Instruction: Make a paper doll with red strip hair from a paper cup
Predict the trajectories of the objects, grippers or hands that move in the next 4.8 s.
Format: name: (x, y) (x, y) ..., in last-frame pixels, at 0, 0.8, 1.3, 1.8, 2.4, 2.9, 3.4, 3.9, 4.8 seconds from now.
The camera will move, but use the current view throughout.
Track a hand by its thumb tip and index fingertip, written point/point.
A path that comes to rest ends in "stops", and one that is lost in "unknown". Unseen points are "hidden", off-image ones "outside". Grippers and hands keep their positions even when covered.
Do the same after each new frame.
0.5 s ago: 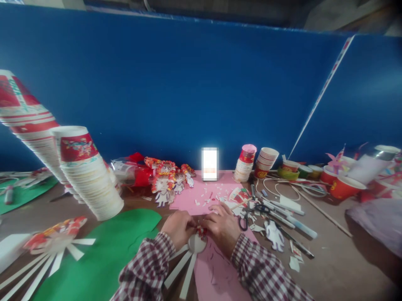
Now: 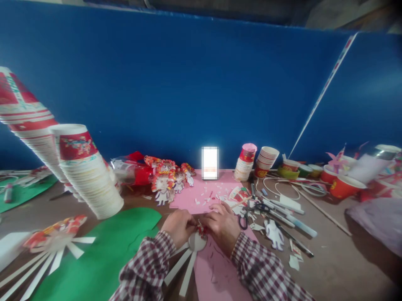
paper cup cutout with radiating strips and red curls: (197, 242) (196, 239) (199, 232) (198, 240) (198, 241) (202, 259) (205, 249) (207, 250) (203, 258)
thin wooden stick: hidden (206, 216) (233, 220) (218, 215) (215, 216) (212, 216) (223, 218) (228, 219) (224, 217)
left hand: (196, 227)/(196, 229) (195, 225)/(201, 220) (183, 209)/(178, 216) (189, 212)/(188, 213) (192, 223)/(190, 211) (198, 219)/(200, 211) (201, 210)/(203, 202) (201, 209)/(203, 204) (202, 223)/(201, 219)
right hand: (205, 223)/(200, 222) (214, 215)/(212, 215) (212, 216)/(205, 209) (206, 223)/(200, 217) (211, 219)/(205, 211) (210, 216)/(211, 217) (211, 215)/(207, 210) (211, 215)/(204, 210) (211, 216)/(205, 216)

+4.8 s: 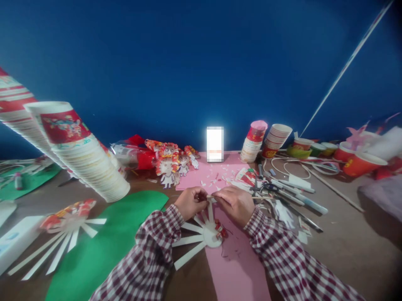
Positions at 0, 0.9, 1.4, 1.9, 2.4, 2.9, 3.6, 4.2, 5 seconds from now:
left hand: (210, 204)/(208, 200) (209, 206)/(211, 202) (212, 201)/(211, 202) (212, 196)/(210, 203) (212, 195)/(208, 204) (213, 199)/(209, 204) (214, 204)/(211, 204) (215, 202)/(210, 204) (208, 206)/(211, 205)

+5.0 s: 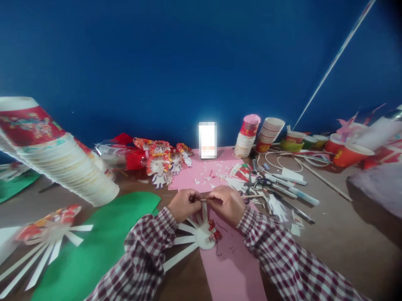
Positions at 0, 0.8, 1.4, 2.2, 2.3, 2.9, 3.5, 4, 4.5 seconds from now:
left hand: (201, 206)/(204, 204) (206, 204)/(204, 203) (203, 205)/(202, 206) (207, 200)/(204, 204) (206, 200)/(203, 202) (206, 202)/(202, 194) (205, 199)/(208, 202) (202, 198)/(200, 205) (201, 201)/(200, 205)
right hand: (208, 201)/(205, 201) (208, 199)/(208, 201) (206, 202)/(206, 203) (208, 200)/(207, 201) (208, 200)/(205, 200) (207, 200)/(201, 198) (207, 200)/(206, 201) (207, 202)/(200, 197) (205, 202)/(199, 196)

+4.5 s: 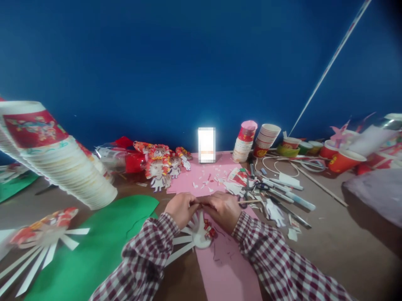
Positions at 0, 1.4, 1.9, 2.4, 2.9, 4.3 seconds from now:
paper cup cutout with radiating strips and red curls: (202, 237) (200, 229) (200, 230) (201, 232) (200, 232) (199, 226)
right hand: (203, 206)/(197, 199) (207, 205)/(203, 205) (207, 206)/(202, 206) (205, 208)/(203, 208) (205, 209)/(201, 208) (207, 207)/(205, 209)

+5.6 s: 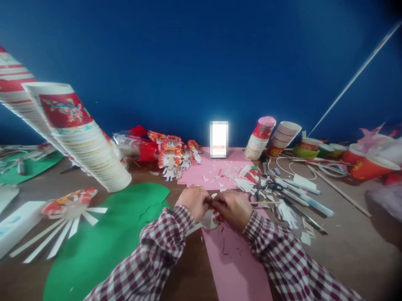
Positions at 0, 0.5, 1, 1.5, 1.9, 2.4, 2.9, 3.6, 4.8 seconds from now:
paper cup cutout with radiating strips and red curls: (210, 218) (211, 219) (209, 219) (209, 218) (206, 217) (205, 218) (204, 217) (205, 210) (206, 212)
thin wooden stick: (239, 202) (240, 201) (241, 201) (235, 196) (233, 195) (232, 194) (231, 195) (232, 181) (228, 179)
left hand: (209, 203)/(212, 204) (211, 204)/(212, 205) (212, 203)/(212, 205) (209, 202)/(208, 205) (208, 205)/(205, 204) (208, 209)/(204, 205) (206, 207)/(204, 204) (207, 198)/(204, 198) (208, 202)/(204, 202)
right hand: (214, 201)/(215, 205) (216, 200)/(217, 204) (215, 201)/(218, 205) (215, 199)/(216, 202) (215, 200)/(217, 200) (214, 203)/(214, 203) (214, 203)/(210, 201) (209, 205)/(210, 197) (209, 209)/(208, 203)

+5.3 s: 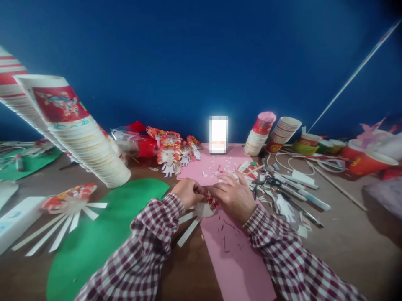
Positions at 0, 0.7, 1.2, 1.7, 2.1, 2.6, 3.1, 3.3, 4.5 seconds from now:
paper cup cutout with radiating strips and red curls: (205, 208) (206, 209) (207, 210) (206, 208) (204, 209) (208, 210) (211, 219) (211, 219) (208, 221)
thin wooden stick: (226, 182) (231, 193) (236, 192) (234, 194) (233, 195) (349, 265) hidden hidden hidden
left hand: (208, 199)/(203, 199) (208, 200)/(205, 200) (211, 202)/(205, 200) (209, 199)/(211, 194) (195, 193)/(194, 185) (192, 219)/(190, 206) (189, 218)/(197, 209) (187, 215)/(199, 211) (195, 212)/(198, 208)
right hand: (216, 192)/(207, 188) (212, 199)/(208, 195) (215, 197)/(213, 197) unknown

